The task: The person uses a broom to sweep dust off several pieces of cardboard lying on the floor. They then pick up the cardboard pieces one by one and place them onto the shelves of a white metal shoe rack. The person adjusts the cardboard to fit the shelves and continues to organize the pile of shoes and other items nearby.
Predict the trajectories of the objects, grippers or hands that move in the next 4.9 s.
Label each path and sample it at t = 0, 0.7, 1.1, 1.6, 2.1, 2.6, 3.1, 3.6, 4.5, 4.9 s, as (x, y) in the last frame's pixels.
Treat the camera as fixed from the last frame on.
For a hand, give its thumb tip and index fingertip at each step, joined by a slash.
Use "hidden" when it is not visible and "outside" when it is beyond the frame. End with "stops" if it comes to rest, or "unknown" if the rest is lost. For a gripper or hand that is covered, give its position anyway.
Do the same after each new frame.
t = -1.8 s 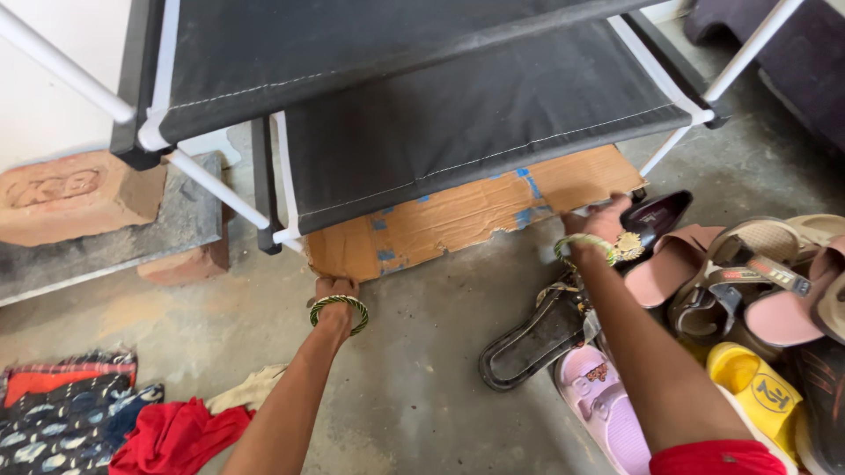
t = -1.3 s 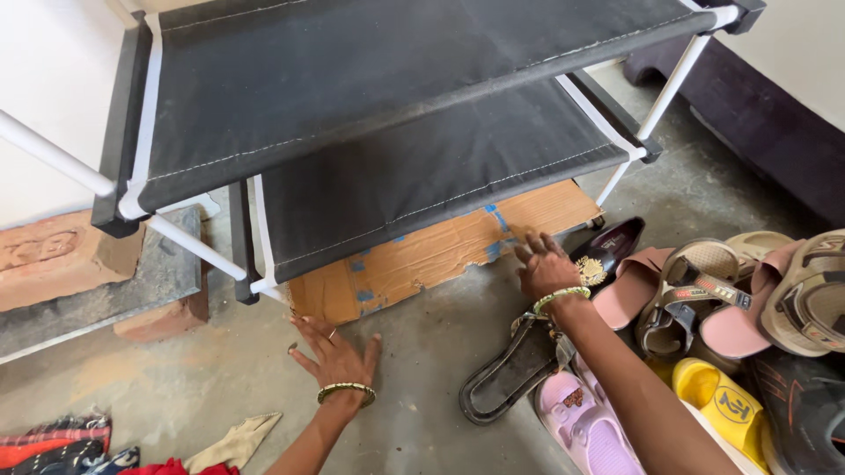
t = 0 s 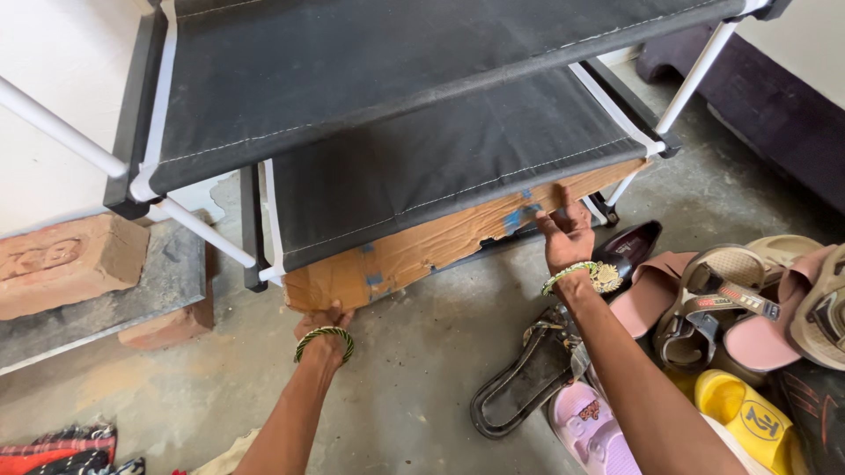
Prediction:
left hand: (334, 302)/(330, 301) (358, 309)/(330, 298) (382, 333)/(341, 297) (391, 331)/(352, 293) (394, 324)/(355, 294) (446, 313)/(413, 266) (639, 395)/(629, 314) outside unknown
right hand: (540, 217)/(564, 188) (522, 256)/(549, 224) (528, 261)/(539, 246) (521, 261)/(530, 229) (527, 282)/(538, 244) (537, 281)/(525, 246) (744, 398)/(725, 365) outside unknown

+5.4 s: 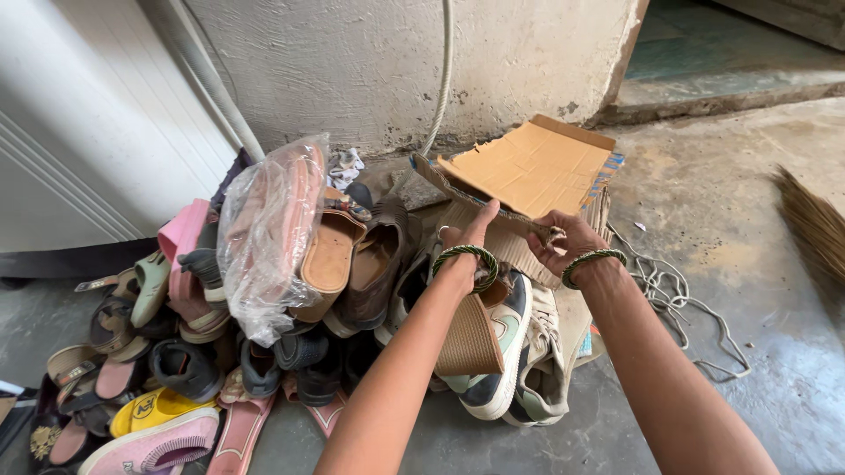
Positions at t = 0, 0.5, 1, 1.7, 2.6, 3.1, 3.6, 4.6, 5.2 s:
plain cardboard sheet with folded end: (531, 166) (495, 190) (492, 191) (393, 151) outside outside outside outside outside
cardboard sheet with blue Flipkart tape: (508, 220) (567, 212) (503, 187) (503, 187) (503, 187) hidden hidden hidden hidden
left hand: (497, 204)/(452, 234) (445, 237)/(427, 236) (430, 228)/(407, 231) (334, 148)/(338, 157) outside outside outside outside outside
right hand: (544, 219)/(549, 222) (491, 239)/(531, 244) (469, 277)/(460, 250) (341, 192)/(338, 169) (172, 197)/(214, 197) outside/(53, 369) (31, 407)/(42, 395) outside outside

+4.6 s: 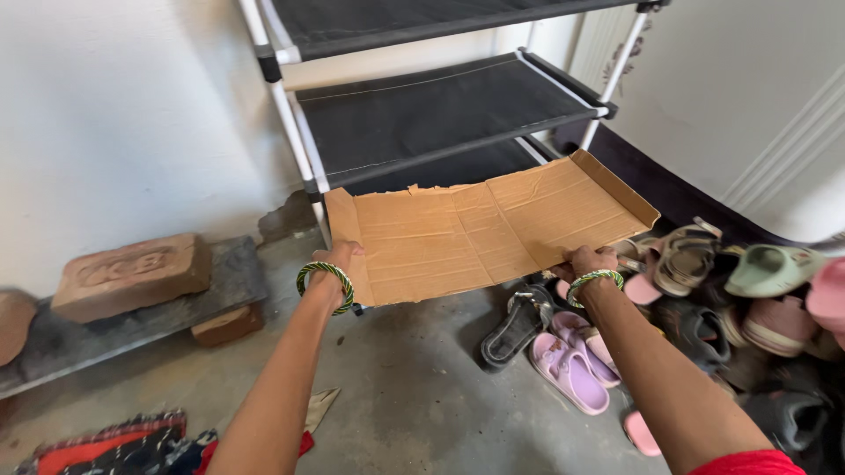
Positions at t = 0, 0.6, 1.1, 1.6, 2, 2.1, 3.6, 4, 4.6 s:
plain cardboard sheet with folded end: (482, 234) (460, 182) (451, 164) (450, 159) (454, 156) (452, 155) (448, 157) (448, 156) (446, 181)
left hand: (359, 246)/(353, 257) (340, 239)/(334, 242) (377, 228)/(340, 199) (395, 217)/(357, 194) (395, 204)/(358, 187) (391, 201)/(358, 186) (394, 181)/(358, 182) (399, 184)/(359, 181) (474, 222)/(443, 197)
right hand: (569, 250)/(583, 247) (537, 191)/(540, 186) (525, 161)/(533, 158) (517, 153)/(526, 153) (514, 152)/(536, 146) (511, 151)/(526, 149) (498, 152)/(528, 135) (498, 157)/(523, 134) (535, 197)/(548, 163)

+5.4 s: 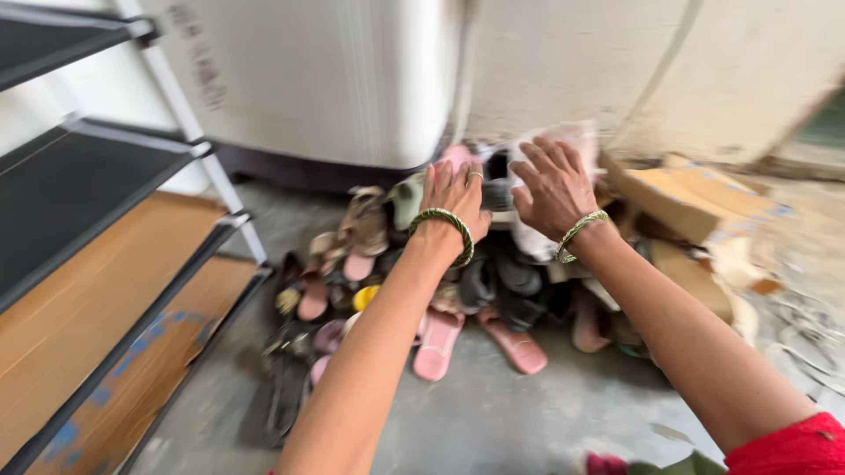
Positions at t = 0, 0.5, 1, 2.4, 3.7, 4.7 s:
cardboard sheet with blue Flipkart tape: (693, 198) (693, 198) (727, 198) (590, 109) (204, 148) (100, 232)
left hand: (485, 215)/(473, 164) (653, 234)/(627, 189) (696, 205)/(627, 222) (424, 133)/(431, 138) outside outside
right hand: (517, 190)/(515, 163) (726, 212)/(754, 210) (744, 239)/(743, 249) (698, 114)/(681, 119) (365, 133)/(354, 134) (233, 185)/(227, 186)

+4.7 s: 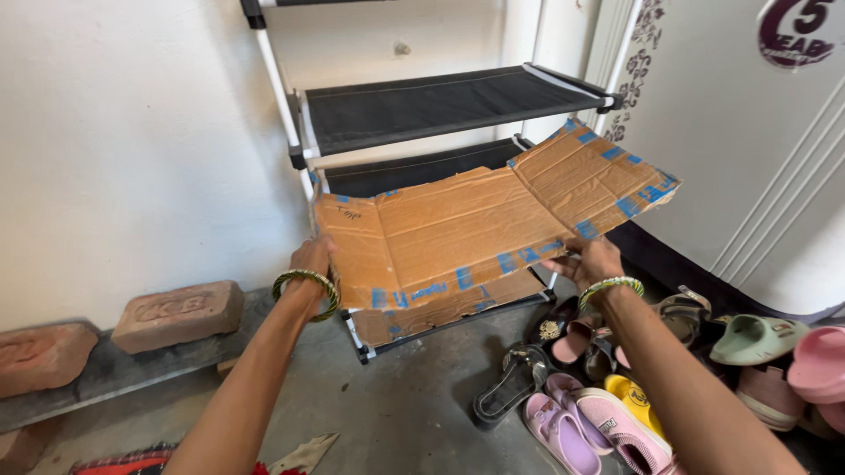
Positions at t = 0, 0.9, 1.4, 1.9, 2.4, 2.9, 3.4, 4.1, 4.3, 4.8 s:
cardboard sheet with blue Flipkart tape: (488, 224) (469, 199) (450, 180) (440, 175) (433, 178) stops
left hand: (330, 241)/(329, 247) (358, 210)/(328, 195) (359, 260)/(339, 225) (353, 243)/(329, 225) (353, 218)/(328, 220) (354, 217)/(325, 225) (360, 219)/(318, 205) (317, 209)/(302, 203) (323, 209)/(305, 205) (313, 193)/(289, 190)
right hand: (575, 235)/(568, 233) (540, 211)/(540, 215) (522, 196)/(521, 202) (510, 186)/(540, 178) (502, 195)/(514, 182) (497, 184)/(532, 158) (500, 197)/(524, 170) (507, 196)/(526, 169) (508, 196)/(526, 169) (506, 188)/(517, 165)

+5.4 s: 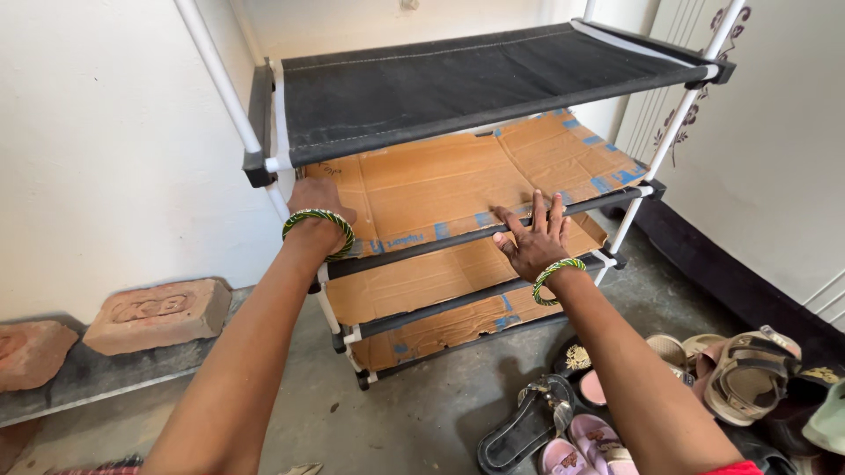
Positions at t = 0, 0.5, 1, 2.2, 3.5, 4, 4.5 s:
cardboard sheet with blue Flipkart tape: (462, 185) (470, 185) (469, 183) (445, 190) hidden hidden hidden
left hand: (342, 213)/(323, 202) (328, 242)/(317, 214) (405, 247)/(373, 231) (487, 292)/(447, 240) outside unknown
right hand: (493, 236)/(497, 208) (497, 236)/(501, 212) (503, 246)/(512, 207) (554, 324)/(575, 263) unknown

